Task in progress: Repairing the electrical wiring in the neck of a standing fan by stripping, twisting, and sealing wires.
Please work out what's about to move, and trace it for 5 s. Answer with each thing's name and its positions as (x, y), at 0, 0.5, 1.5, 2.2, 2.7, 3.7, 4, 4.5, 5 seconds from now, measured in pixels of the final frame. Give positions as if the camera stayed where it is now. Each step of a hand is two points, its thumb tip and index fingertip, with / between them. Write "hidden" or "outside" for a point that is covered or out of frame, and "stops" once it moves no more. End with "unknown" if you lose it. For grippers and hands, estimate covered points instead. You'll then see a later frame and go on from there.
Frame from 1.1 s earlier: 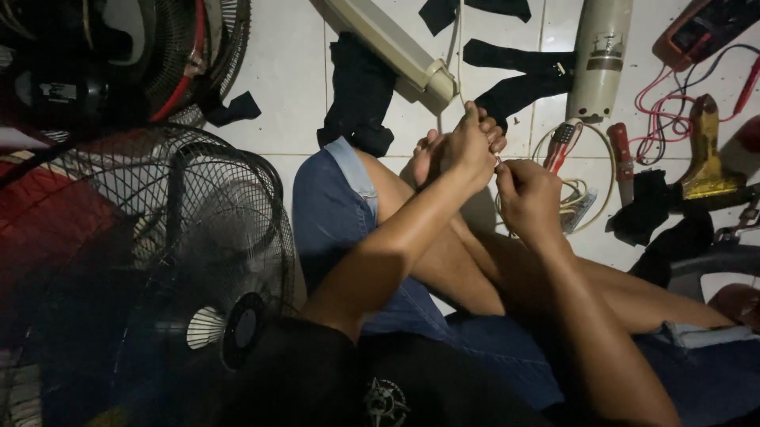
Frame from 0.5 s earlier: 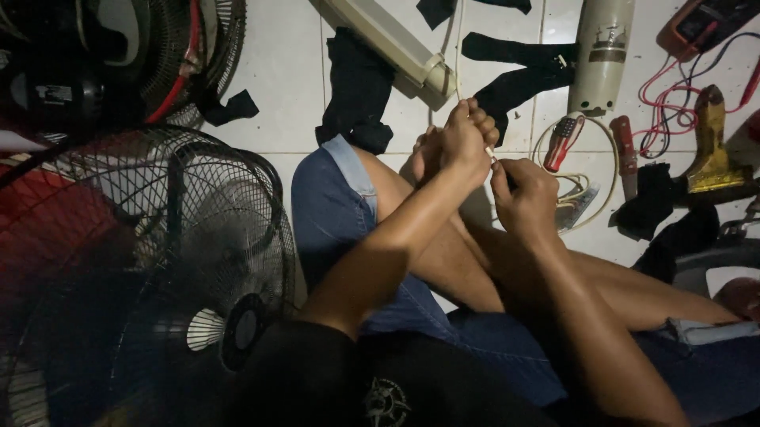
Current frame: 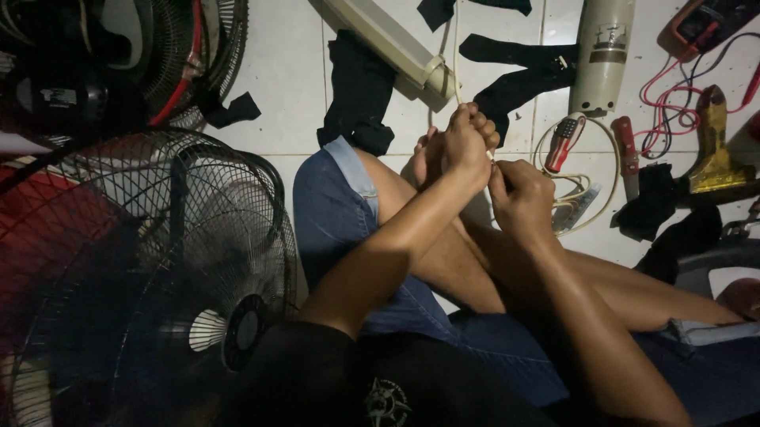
cream electrical cord: (458, 100) (466, 95) (501, 112) (500, 112) (500, 119) stops
left hand: (464, 107)/(469, 114) (469, 103)/(479, 107) (532, 139)/(527, 133) (527, 124)/(530, 134) (527, 132)/(534, 137) (516, 128)/(511, 134) (523, 131)/(521, 142) (527, 138)/(518, 145) (520, 134)/(515, 142)
right hand: (495, 170)/(492, 170) (503, 165)/(500, 163) (536, 154)/(531, 154) (536, 147)/(538, 145) (532, 149)/(533, 149) (533, 159)/(532, 156) stops

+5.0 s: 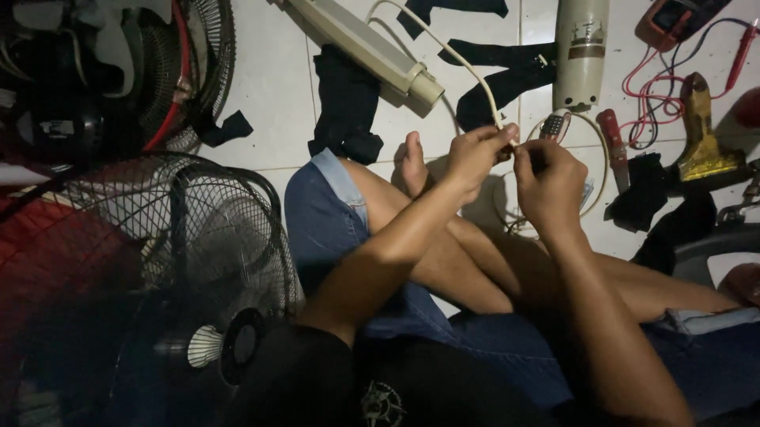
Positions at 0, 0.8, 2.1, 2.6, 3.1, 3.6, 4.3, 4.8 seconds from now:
cream electrical cord: (494, 111) (472, 92) (476, 95) (502, 97) (525, 100) (509, 101) (493, 99) (485, 103)
left hand: (512, 128)/(508, 137) (472, 98)/(474, 119) (475, 105)/(475, 125) (500, 106)/(493, 129) (511, 106)/(499, 135) (499, 117)/(492, 138) (488, 110)/(486, 131) (481, 111)/(483, 131)
right hand: (522, 152)/(521, 152) (504, 167)/(502, 167) (508, 166)/(498, 171) (509, 183)/(498, 199) (497, 182)/(493, 201) (497, 187)/(490, 196) (502, 175)/(493, 186) (505, 173)/(496, 179)

